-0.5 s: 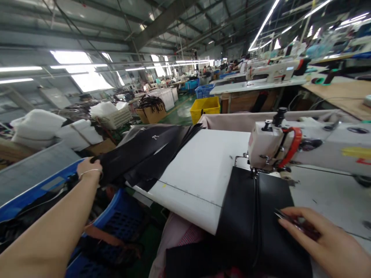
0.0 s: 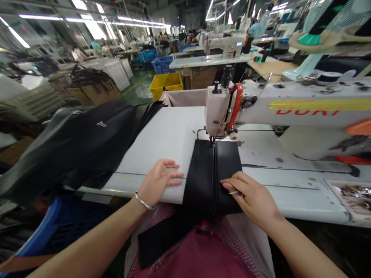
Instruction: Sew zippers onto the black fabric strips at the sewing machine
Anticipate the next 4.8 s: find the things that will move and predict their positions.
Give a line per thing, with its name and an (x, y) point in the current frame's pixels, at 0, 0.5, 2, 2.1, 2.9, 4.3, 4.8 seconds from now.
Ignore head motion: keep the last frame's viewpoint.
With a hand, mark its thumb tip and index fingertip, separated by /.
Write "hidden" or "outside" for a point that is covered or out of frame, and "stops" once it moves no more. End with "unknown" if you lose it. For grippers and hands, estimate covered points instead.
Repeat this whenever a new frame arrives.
black zippered fabric panel: (213, 179) (216, 178) (216, 179) (217, 178) (215, 181) (219, 205) (220, 197)
metal thread snips: (235, 192) (233, 177) (238, 187) (230, 166) (251, 203) hidden hidden
left hand: (172, 173)/(173, 166) (208, 217)/(225, 226) (190, 220)/(212, 231) (189, 217)/(211, 230) (200, 231)/(216, 246) (198, 199)/(220, 186) (194, 208)/(219, 184)
right hand: (229, 187)/(222, 185) (225, 176)/(219, 170) (224, 184)/(224, 186) (222, 166)/(220, 165) (233, 193)/(242, 210) (237, 269)/(220, 263) unknown

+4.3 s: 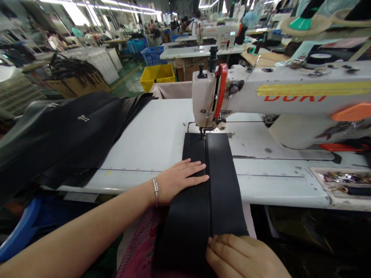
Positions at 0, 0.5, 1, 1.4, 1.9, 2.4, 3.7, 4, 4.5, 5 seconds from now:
black zippered fabric panel: (208, 197) (209, 189) (209, 178) (208, 166) (207, 157) (206, 154) (208, 146) stops
metal thread snips: hidden hidden hidden (217, 216) (219, 210) (218, 205) (218, 171) (215, 152) (214, 150) (215, 135)
left hand: (188, 192)/(209, 179) (183, 202)/(208, 177) (188, 186)/(207, 163) (187, 180)/(207, 158) (188, 175)/(207, 154) (190, 174)/(207, 152) (193, 156)/(204, 147) (191, 162)/(203, 151) (183, 177)/(211, 163) (182, 177)/(211, 163)

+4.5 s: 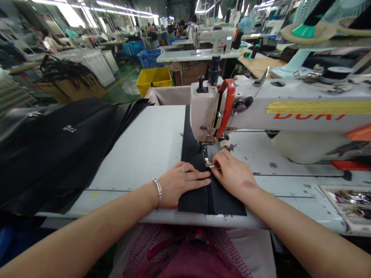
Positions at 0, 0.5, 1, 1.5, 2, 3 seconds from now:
black zippered fabric panel: (208, 164) (208, 163) (209, 162) (206, 155) (202, 150) (191, 143)
metal thread snips: (215, 165) (215, 148) (228, 234) (224, 210) (221, 187) hidden
left hand: (181, 199)/(212, 182) (179, 199)/(212, 182) (181, 200)/(209, 181) (198, 193)/(209, 180) (199, 179)/(207, 168) (200, 162)/(204, 155)
right hand: (214, 163)/(217, 164) (214, 151)/(215, 147) (221, 217)/(209, 208) (219, 198)/(209, 191) (215, 179)/(210, 169) (211, 164)/(206, 153)

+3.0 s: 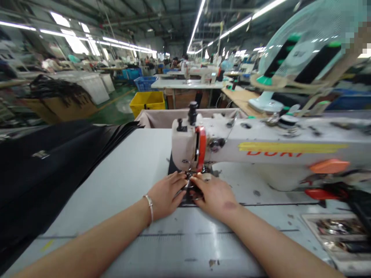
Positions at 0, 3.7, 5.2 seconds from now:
black zippered fabric panel: (177, 170) (174, 156) (174, 156)
long black fabric strip: hidden (132, 228) (179, 232)
left hand: (184, 192)/(189, 184) (133, 193)/(144, 176) (173, 221)/(192, 201)

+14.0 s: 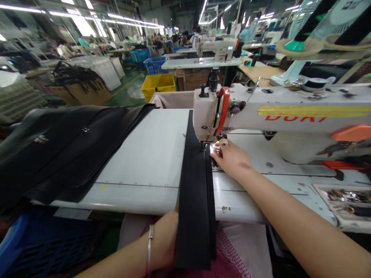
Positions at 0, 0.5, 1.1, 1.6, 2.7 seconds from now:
long black fabric strip: (195, 189) (196, 188) (195, 166) (195, 152) (192, 132)
black zipper tape: (211, 197) (211, 184) (211, 172) (209, 164) (205, 149)
metal thread snips: (217, 152) (223, 233) (218, 223) (218, 210) (212, 161)
right hand: (215, 153)/(218, 149) (226, 217)/(208, 204) (223, 208)/(210, 202) (220, 199)/(208, 194) (212, 158)/(207, 153)

